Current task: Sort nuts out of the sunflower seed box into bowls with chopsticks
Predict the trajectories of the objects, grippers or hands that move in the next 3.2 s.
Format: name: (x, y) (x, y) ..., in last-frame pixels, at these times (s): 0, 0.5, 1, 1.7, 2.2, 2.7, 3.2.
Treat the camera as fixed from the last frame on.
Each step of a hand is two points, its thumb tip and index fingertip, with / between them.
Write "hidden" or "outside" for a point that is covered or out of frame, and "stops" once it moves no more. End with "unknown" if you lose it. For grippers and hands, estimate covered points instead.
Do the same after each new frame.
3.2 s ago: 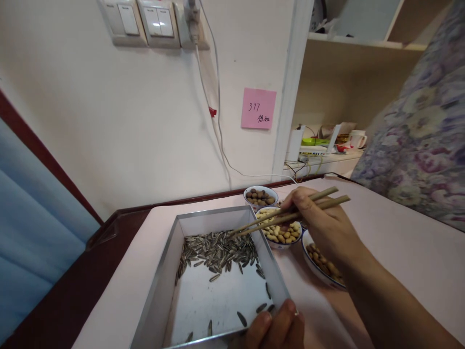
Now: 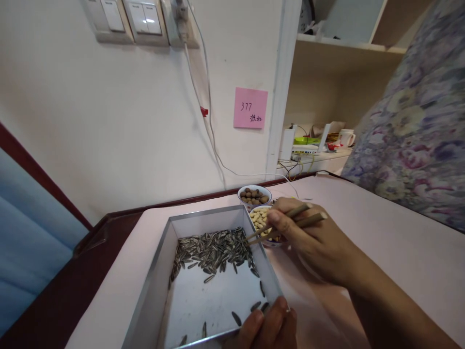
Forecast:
pair of wooden chopsticks: (282, 224) (264, 233) (267, 229) (347, 180) (246, 235) (220, 242) (269, 243)
right hand: (268, 208)/(282, 236) (248, 224)/(266, 241) (253, 215)/(269, 237) (343, 158)/(342, 173) (235, 227)/(240, 243) (208, 233)/(219, 248) (263, 231)/(257, 244)

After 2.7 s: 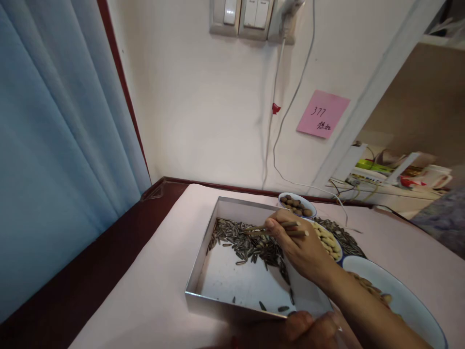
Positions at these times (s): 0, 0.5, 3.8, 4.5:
pair of wooden chopsticks: (276, 230) (347, 250) (378, 224) (422, 230)
right hand: (267, 218)/(271, 235) (343, 237)/(327, 246) (389, 210)/(364, 217) (441, 212)/(415, 220)

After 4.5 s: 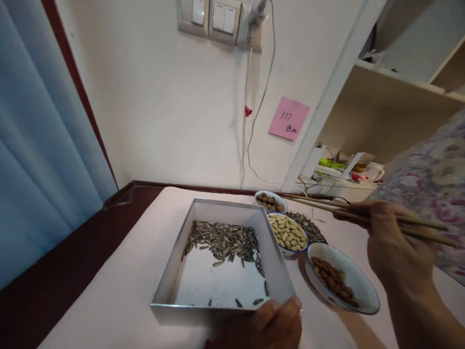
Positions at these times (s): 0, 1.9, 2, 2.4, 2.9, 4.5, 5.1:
pair of wooden chopsticks: (357, 215) (315, 228) (337, 221) (360, 222) (334, 228) (358, 226) (362, 228)
right hand: (367, 200)/(353, 208) (312, 214)/(297, 223) (347, 209)/(330, 217) (358, 209)/(355, 219) (340, 214)/(322, 223) (373, 213)/(352, 219) (372, 216)/(353, 221)

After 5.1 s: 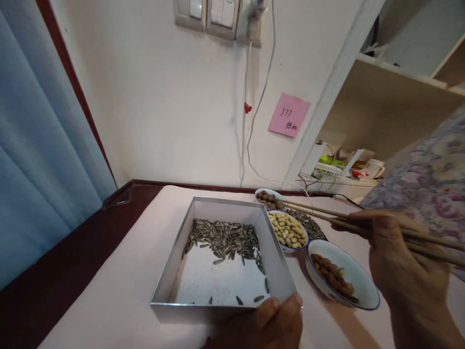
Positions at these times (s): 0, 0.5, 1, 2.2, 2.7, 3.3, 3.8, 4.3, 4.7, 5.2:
pair of wooden chopsticks: (363, 225) (286, 237) (280, 235) (328, 229) (273, 231) (292, 235) (367, 221) (320, 227) (266, 231) (256, 231)
right hand: (373, 213)/(354, 217) (277, 226)/(277, 242) (272, 223)/(275, 240) (328, 216)/(313, 223) (265, 220)/(270, 238) (293, 221)/(284, 235) (369, 205)/(359, 215) (322, 215)/(306, 223) (260, 223)/(261, 239) (251, 220)/(254, 238)

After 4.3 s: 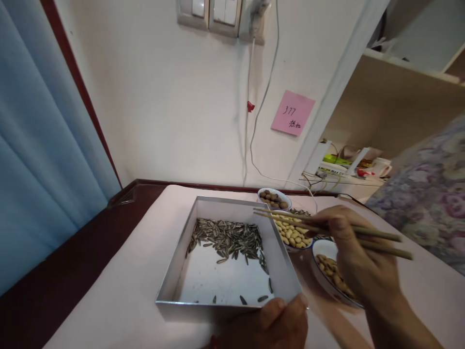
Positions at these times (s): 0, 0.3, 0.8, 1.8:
pair of wooden chopsticks: (327, 227) (270, 230) (260, 230) (380, 218)
right hand: (329, 215)/(312, 223) (265, 222)/(265, 238) (255, 220)/(258, 238) (383, 200)/(368, 209)

